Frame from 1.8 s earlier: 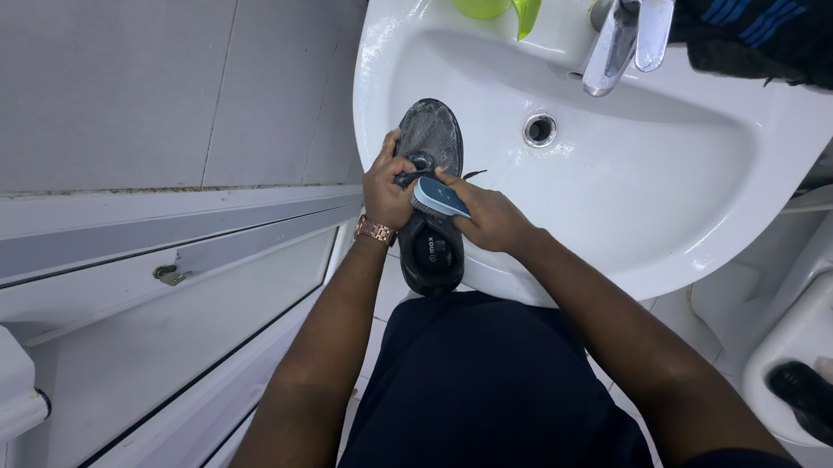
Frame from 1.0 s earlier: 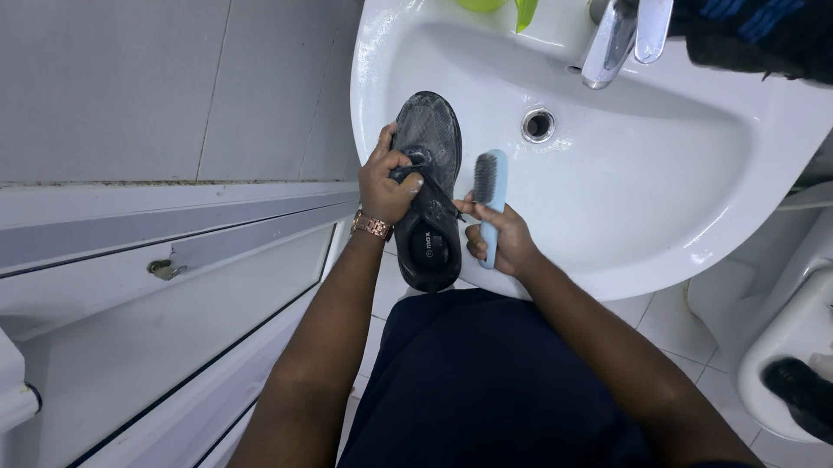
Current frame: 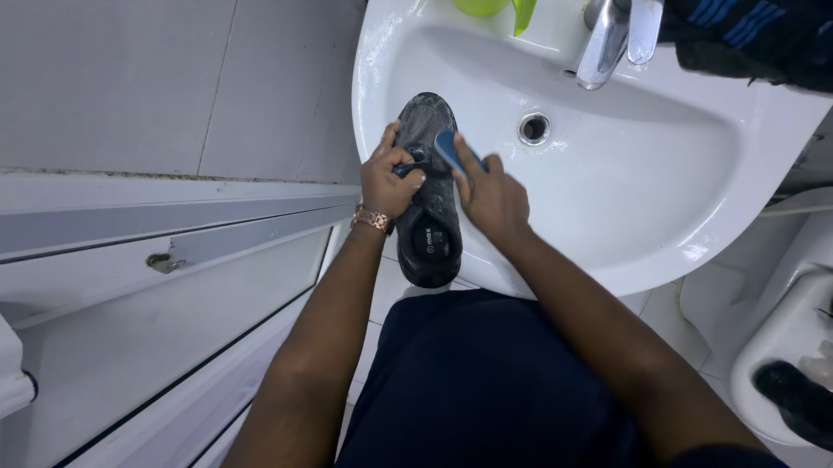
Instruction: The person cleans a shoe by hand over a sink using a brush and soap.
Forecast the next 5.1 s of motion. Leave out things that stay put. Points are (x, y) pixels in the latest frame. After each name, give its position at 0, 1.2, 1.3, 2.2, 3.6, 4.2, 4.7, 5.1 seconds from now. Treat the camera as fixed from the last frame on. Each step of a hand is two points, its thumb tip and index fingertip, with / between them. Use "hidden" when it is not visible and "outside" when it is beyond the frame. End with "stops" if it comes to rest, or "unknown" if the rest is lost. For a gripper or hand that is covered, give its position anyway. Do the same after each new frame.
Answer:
blue scrub brush: (456, 157) (457, 186) (458, 183) (454, 183) (461, 200) (449, 152) (454, 198) (503, 204)
right hand: (456, 177)/(458, 136) (461, 209)/(458, 167) (461, 208)/(459, 166) (459, 206)/(457, 164) (462, 218)/(468, 180) (451, 175)/(454, 131) (456, 220)/(461, 178) (509, 199)/(503, 196)

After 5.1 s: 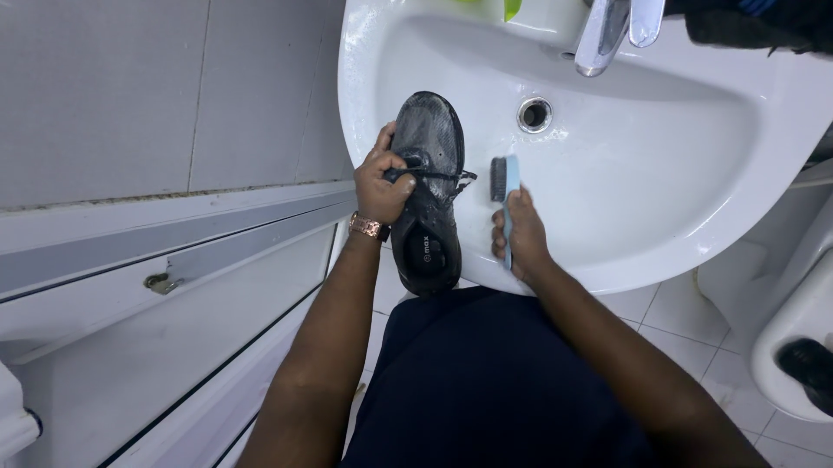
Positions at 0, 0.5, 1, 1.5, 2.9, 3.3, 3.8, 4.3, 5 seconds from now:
blue scrub brush: (506, 199) (463, 124) (464, 171) (466, 172) (489, 143) (491, 144) (494, 148) stops
left hand: (409, 176)/(404, 170) (411, 174)/(406, 169) (415, 174)/(410, 171) (417, 172)/(412, 167) (453, 211)/(409, 127) (424, 219)/(390, 182) (451, 254)/(432, 251) (448, 261)/(450, 248) (445, 256)/(425, 228)
right hand: (512, 194)/(505, 190) (461, 145)/(464, 102) (464, 192)/(471, 151) (469, 191)/(474, 152) (452, 163)/(477, 155) (463, 161)/(480, 152) (469, 162)/(481, 152) (469, 159)/(489, 149) (472, 164)/(491, 150)

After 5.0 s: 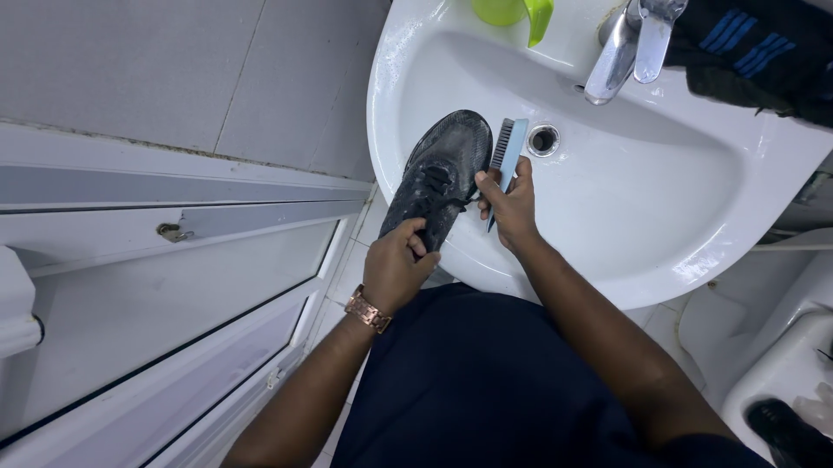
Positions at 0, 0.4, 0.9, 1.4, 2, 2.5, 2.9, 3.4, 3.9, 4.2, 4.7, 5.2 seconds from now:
black sneaker: (435, 190) (435, 192) (439, 192) (434, 189) (420, 183) (424, 181) (430, 179) (429, 180) (411, 158) (402, 156) stops
blue scrub brush: (508, 160) (506, 162) (507, 165) (501, 164) (492, 160) (496, 157) (504, 151) (504, 152) (474, 144) (443, 166) (454, 120) (479, 97)
left hand: (438, 255)/(424, 226) (435, 240)/(428, 230) (456, 253)/(447, 222) (428, 227)/(430, 219) (410, 212)/(417, 200) (416, 208)/(423, 190) (424, 203)/(433, 187) (425, 203)/(434, 187) (383, 164)/(402, 153) (379, 171)/(392, 161) (391, 158)/(402, 150) (406, 151)/(419, 151)
right hand: (478, 174)/(498, 164) (477, 178)/(501, 165) (481, 177)/(502, 172) (471, 183)/(493, 167) (452, 183)/(480, 163) (450, 178)/(486, 163) (459, 168)/(489, 160) (461, 176)/(491, 163) (472, 156)/(494, 119) (441, 187)/(455, 139) (449, 149)/(458, 105) (476, 110)/(495, 82)

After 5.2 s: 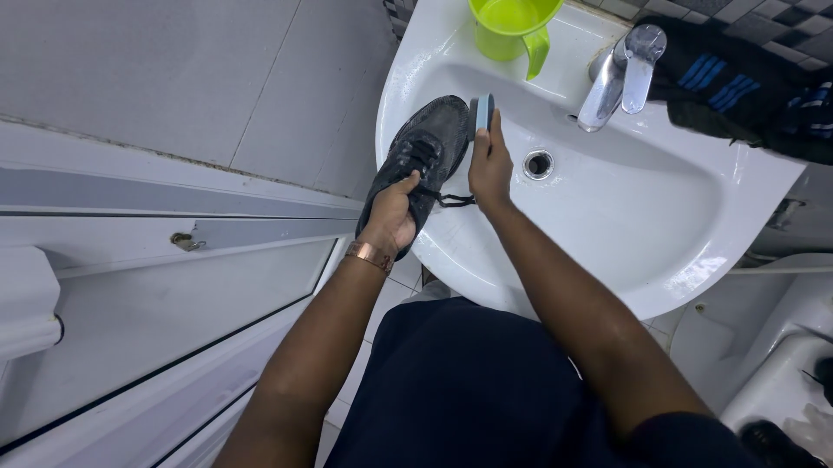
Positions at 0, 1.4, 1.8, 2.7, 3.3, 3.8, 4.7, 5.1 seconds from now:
black sneaker: (414, 172) (417, 172) (416, 169) (424, 176) (434, 180) (424, 202) (427, 216) (429, 214)
blue scrub brush: (483, 126) (477, 148) (469, 147) (493, 125) (546, 168) (525, 170) (493, 189) (486, 193)
left hand: (416, 170)/(427, 171) (425, 175)/(435, 175) (426, 171)/(435, 170) (437, 179)/(445, 186) (440, 180)/(442, 189) (421, 210)/(437, 213) (456, 226)/(459, 220) (463, 232)/(463, 224)
right hand: (480, 137)/(497, 114) (472, 164)/(492, 130) (469, 173)/(486, 137) (488, 138)/(509, 104) (538, 183)/(561, 153) (514, 183)/(536, 144) (490, 198)/(479, 170) (483, 202)/(473, 174)

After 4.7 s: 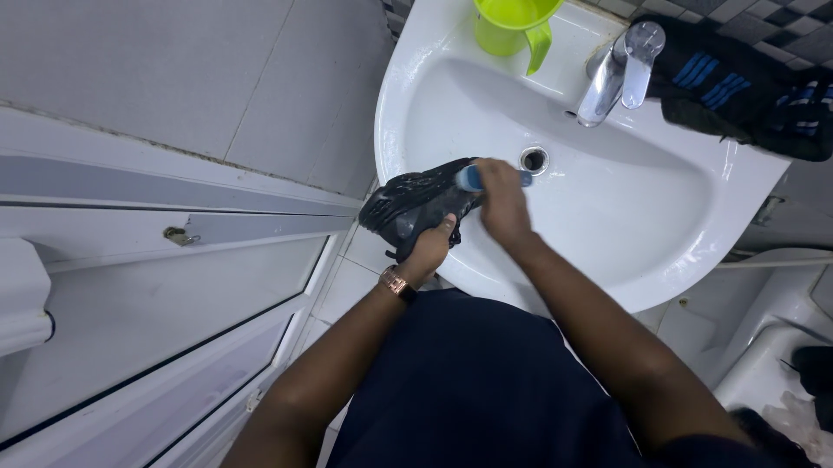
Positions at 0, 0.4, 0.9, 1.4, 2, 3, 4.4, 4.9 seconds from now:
black sneaker: (422, 205) (424, 203) (426, 202) (426, 206) (441, 191) (511, 179) (534, 195) (537, 198)
blue scrub brush: (489, 178) (482, 182) (475, 179) (473, 177) (496, 167) (539, 184) (573, 212) (557, 230)
left hand: (452, 215)/(454, 210) (458, 222)/(457, 214) (464, 214)/(464, 214) (465, 217)/(461, 210) (473, 214)/(466, 209) (505, 175)/(511, 177) (526, 197)/(528, 196) (523, 200)/(531, 195)
right hand: (486, 187)/(476, 159) (480, 191)/(469, 163) (468, 191)/(456, 168) (468, 189)/(456, 161) (493, 183)/(503, 150) (521, 200)/(538, 169) (562, 218)/(582, 190) (546, 221)/(566, 197)

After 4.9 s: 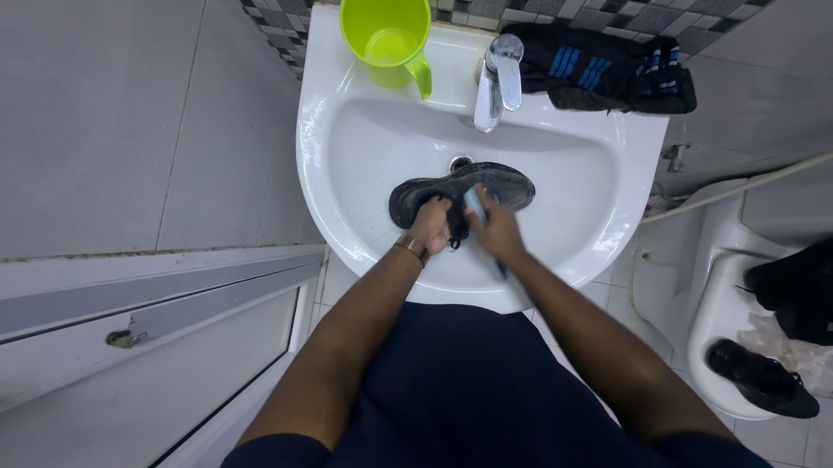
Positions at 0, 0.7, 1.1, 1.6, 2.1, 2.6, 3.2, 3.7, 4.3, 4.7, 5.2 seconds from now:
black sneaker: (459, 195) (456, 191) (441, 197) (424, 197) (418, 205) (403, 209) (399, 202) (399, 201) (394, 204) (397, 196) (401, 200)
blue scrub brush: (482, 218) (485, 209) (466, 206) (453, 212) (445, 222) (472, 199) (474, 194) (467, 199) (482, 180) (454, 223) (507, 176)
left hand: (448, 201)/(454, 194) (440, 187)/(458, 190) (420, 193)/(447, 195) (403, 206)/(432, 202) (400, 216)/(428, 209) (396, 217)/(415, 203) (372, 206)/(415, 188) (374, 214)/(426, 194) (375, 224)/(428, 191) (373, 218)/(442, 199) (362, 224)/(425, 186)
right hand: (469, 214)/(479, 186) (470, 218)/(465, 187) (460, 220)/(442, 200) (447, 228)/(429, 207) (447, 237)/(418, 219) (459, 213)/(443, 189) (473, 207)/(445, 186) (464, 210)/(433, 201) (478, 196)/(449, 180) (453, 246)/(418, 233) (489, 192)/(465, 160)

